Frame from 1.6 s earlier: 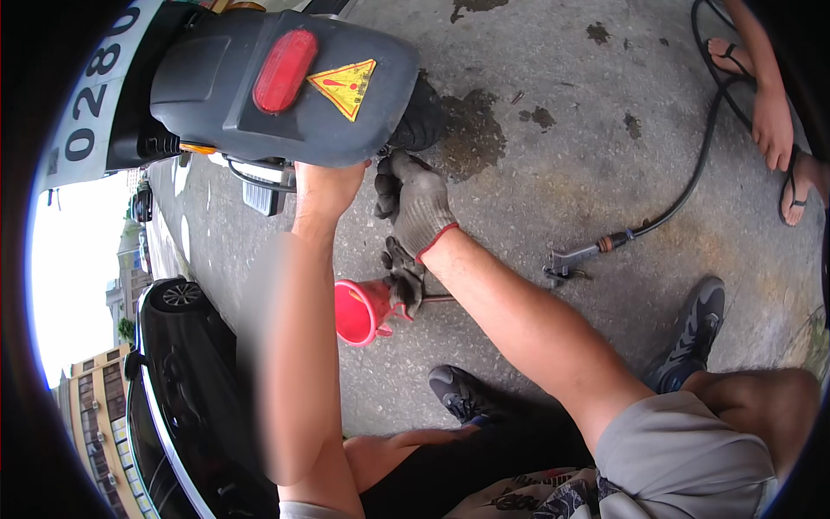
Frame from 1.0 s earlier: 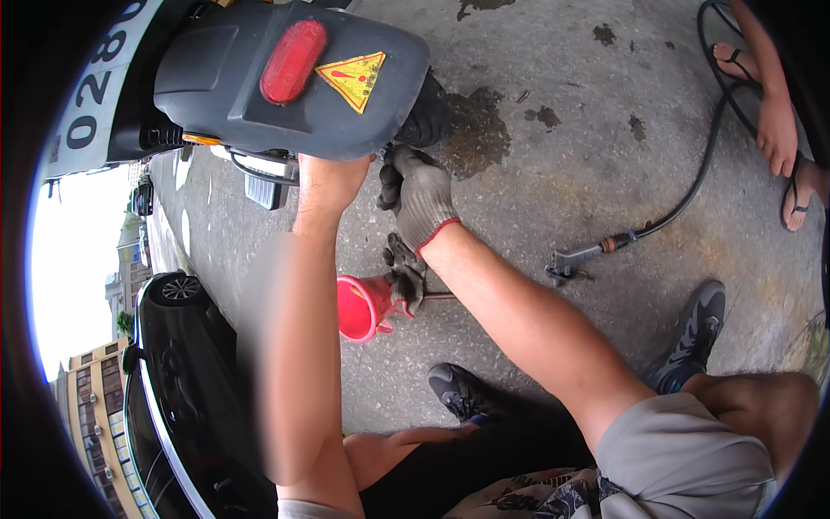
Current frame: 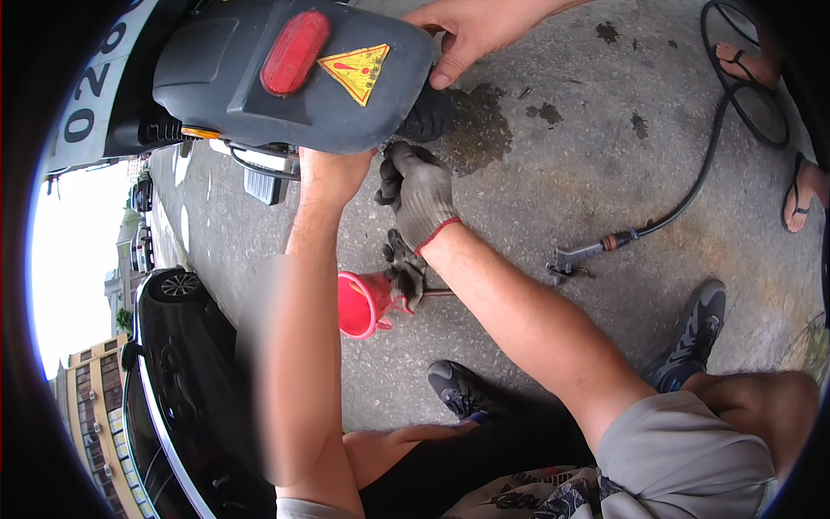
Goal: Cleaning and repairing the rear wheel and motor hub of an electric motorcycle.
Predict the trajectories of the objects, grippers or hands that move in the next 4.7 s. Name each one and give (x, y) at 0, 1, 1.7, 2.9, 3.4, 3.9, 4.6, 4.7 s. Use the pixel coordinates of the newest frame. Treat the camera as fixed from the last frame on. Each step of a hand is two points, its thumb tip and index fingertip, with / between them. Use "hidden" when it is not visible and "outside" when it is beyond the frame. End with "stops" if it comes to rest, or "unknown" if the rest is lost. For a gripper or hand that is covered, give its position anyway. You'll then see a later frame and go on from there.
black air hose: (711, 149) (711, 149) (711, 149) (716, 111) (676, 110) (642, 131) (656, 120) (662, 115)
metal air blow gun: (571, 258) (571, 258) (571, 258) (571, 258) (545, 277) (545, 336) (503, 312) (503, 312)
copper-colored tire inflator wand: (438, 292) (438, 292) (438, 292) (438, 292) (438, 292) (438, 292) (467, 289) (474, 281)
left hand: (372, 128)/(365, 121) (351, 124)/(362, 117) (365, 134)/(365, 125) (513, 242)/(504, 220) (555, 283)/(544, 278) (556, 334)/(544, 335) (512, 286)/(507, 271) (519, 272)/(513, 258)
right hand: (395, 144)/(390, 152) (392, 137)/(390, 130) (390, 135)/(392, 136) (638, 233)/(623, 217) (579, 265)/(568, 250) (566, 315)/(562, 301) (561, 264)/(558, 247) (562, 246)/(559, 231)

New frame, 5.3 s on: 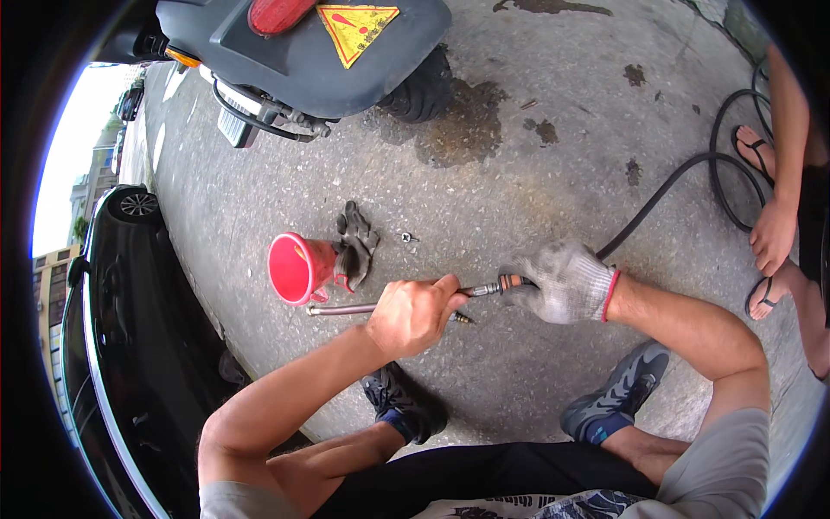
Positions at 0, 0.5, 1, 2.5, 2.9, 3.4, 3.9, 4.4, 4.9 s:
black air hose: (685, 165) (660, 168) (662, 169) (562, 182) (518, 173) (507, 161) (515, 155) (521, 144) (533, 140)
copper-colored tire inflator wand: (402, 302) (410, 376) (428, 263) (411, 172) (362, 150) hidden hidden hidden hidden
left hand: (461, 298)/(450, 295) (461, 375)/(451, 375) (361, 269)/(363, 252) (411, 151)/(424, 105) (366, 97)/(344, 68) (364, 80)/(341, 65) (367, 71)/(348, 53) (353, 74)/(351, 60) (354, 78)/(353, 63)
right hand: (512, 295)/(516, 276) (504, 369)/(496, 349) (531, 272)/(525, 260) (449, 167)/(445, 174) (417, 131)/(411, 139) (405, 115)/(396, 114) (397, 105)/(393, 105) (385, 109)/(387, 101) (383, 114)/(388, 95)

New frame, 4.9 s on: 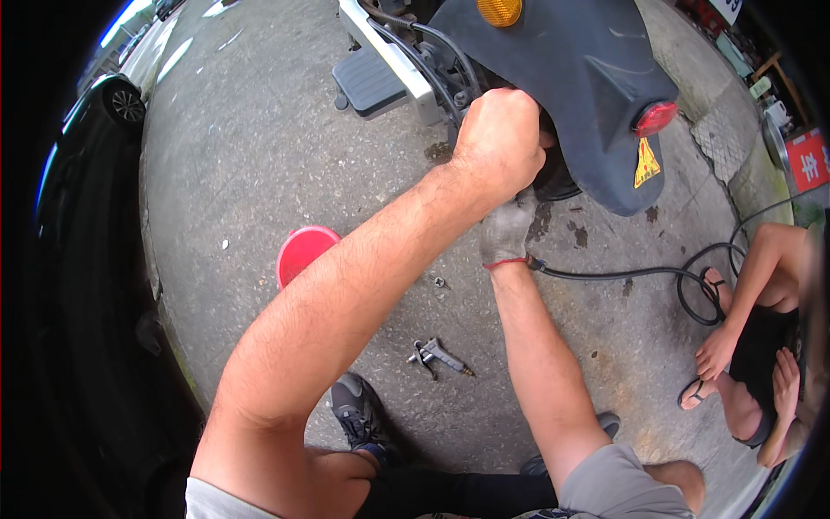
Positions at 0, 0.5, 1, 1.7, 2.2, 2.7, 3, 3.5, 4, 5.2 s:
black air hose: (651, 270) (659, 271) (653, 272) (634, 273) stops
copper-colored tire inflator wand: hidden (513, 220) (509, 232) (449, 239) (479, 235) (480, 236) (475, 239) (480, 236) (482, 236) (477, 241)
left hand: (531, 141)/(535, 128) (522, 134)/(523, 120) (503, 134)/(511, 96) (293, 144)/(327, 144) (345, 121)/(394, 116) (354, 119)/(379, 119) (335, 125)/(362, 124) (355, 120)/(383, 116) (371, 115)/(395, 112) (358, 120)/(389, 121)
right hand: (503, 173)/(506, 156) (498, 167)/(500, 154) (440, 182)/(446, 182) (435, 193)/(442, 184) (441, 190)/(452, 180) (441, 189)/(453, 179) (446, 189)/(454, 179) (439, 186)/(445, 180) (433, 188)/(442, 177) (429, 186)/(437, 183)

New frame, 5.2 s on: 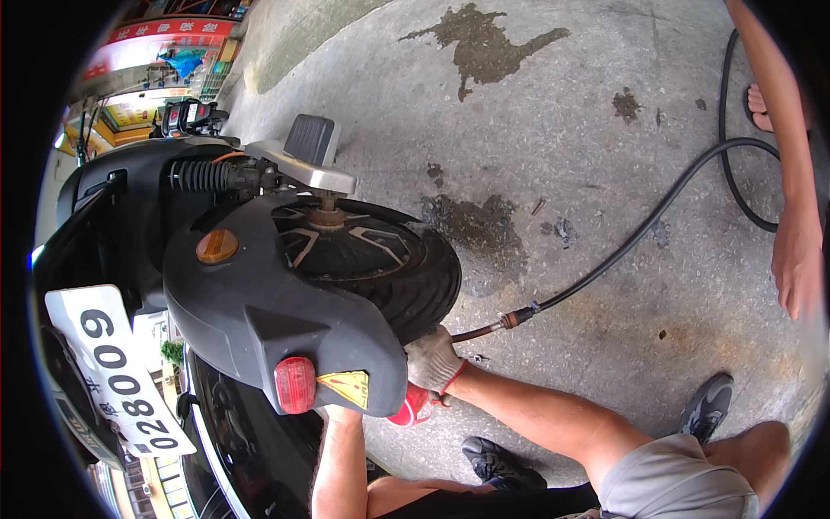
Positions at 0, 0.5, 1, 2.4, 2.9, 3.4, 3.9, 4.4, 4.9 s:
black air hose: (658, 211) (659, 212) (653, 220) (653, 217) (658, 212) (610, 280) (551, 358) (533, 374) (513, 385)
copper-colored tire inflator wand: (458, 337) (461, 335) (460, 337) (455, 331) (452, 334) (470, 344) (418, 331) (421, 338) (420, 347)
left hand: (312, 364)/(328, 338) (314, 366)/(328, 340) (306, 359)/(318, 337) (305, 364)/(324, 335) (307, 370)/(332, 338) (355, 319)/(352, 307) (365, 315)/(360, 300) stops
right hand: (386, 345)/(389, 338) (385, 345)/(380, 332) (383, 341)/(382, 330) (386, 340)/(380, 329) (384, 340)/(379, 326) (409, 307)/(403, 290) (404, 312)/(408, 306) (404, 307)/(415, 316) (403, 314)/(420, 332)

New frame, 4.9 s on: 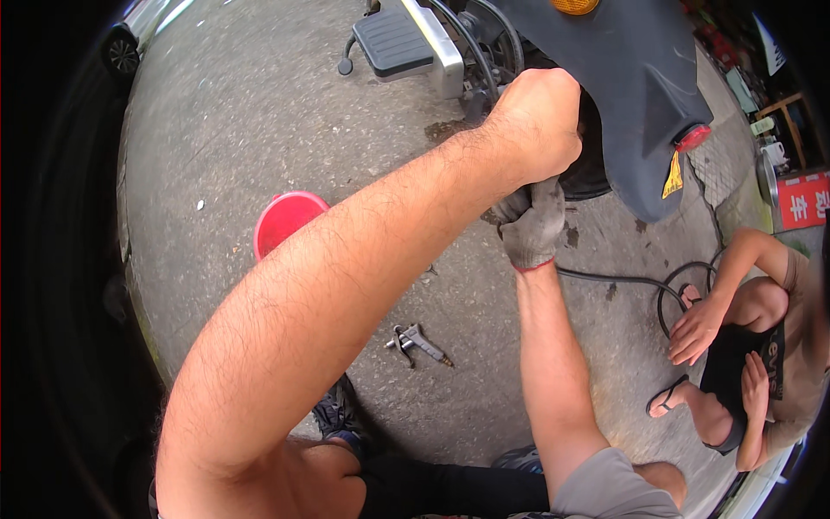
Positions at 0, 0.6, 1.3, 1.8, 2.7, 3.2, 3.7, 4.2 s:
right hand: (545, 164)/(531, 189) (538, 161)/(523, 177) (483, 172)/(503, 140) (515, 167)/(517, 137) (515, 162)/(516, 134) unknown

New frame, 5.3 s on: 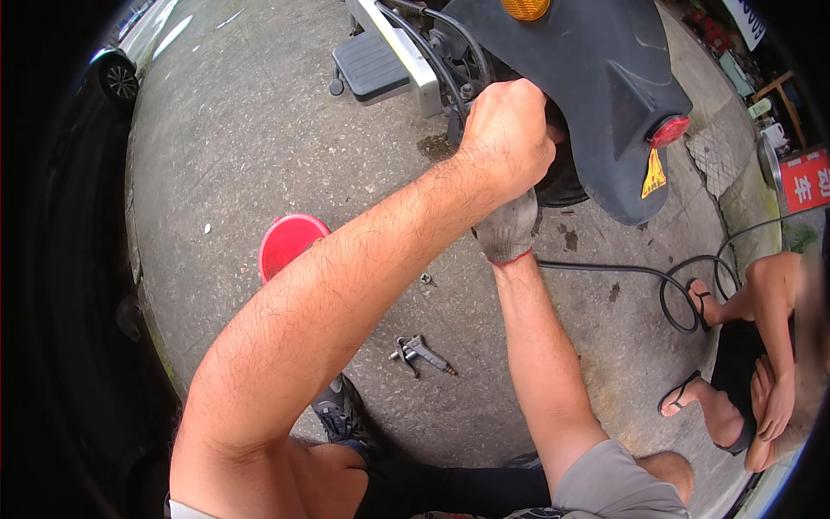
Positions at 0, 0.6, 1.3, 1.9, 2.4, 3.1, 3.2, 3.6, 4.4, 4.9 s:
black air hose: (642, 269) (641, 269) (642, 270) (645, 270) (672, 263) (659, 254) stops
copper-colored tire inflator wand: (508, 211) (508, 212) (508, 211) (511, 211) (544, 350) (566, 369) stops
dirty gray work glove with red cuff: hidden hidden hidden hidden hidden (360, 245) (360, 245) (360, 245) (360, 245) (369, 281)
left hand: (542, 132)/(541, 122) (540, 132)/(539, 122) (543, 132)/(539, 122) (544, 135)/(544, 118) (551, 180)/(536, 135) (538, 203)/(531, 162) (537, 203)/(531, 164) (543, 202)/(538, 158) (326, 380)/(325, 357) (365, 337)/(362, 315)
right hand: (499, 169)/(497, 151) (501, 169)/(498, 150) (485, 173)/(492, 154) (500, 168)/(496, 165) (516, 364)/(509, 355) (545, 190)/(565, 136) (543, 191)/(564, 136) (548, 189)/(574, 138) (384, 313)/(393, 289) (368, 298)/(381, 280)

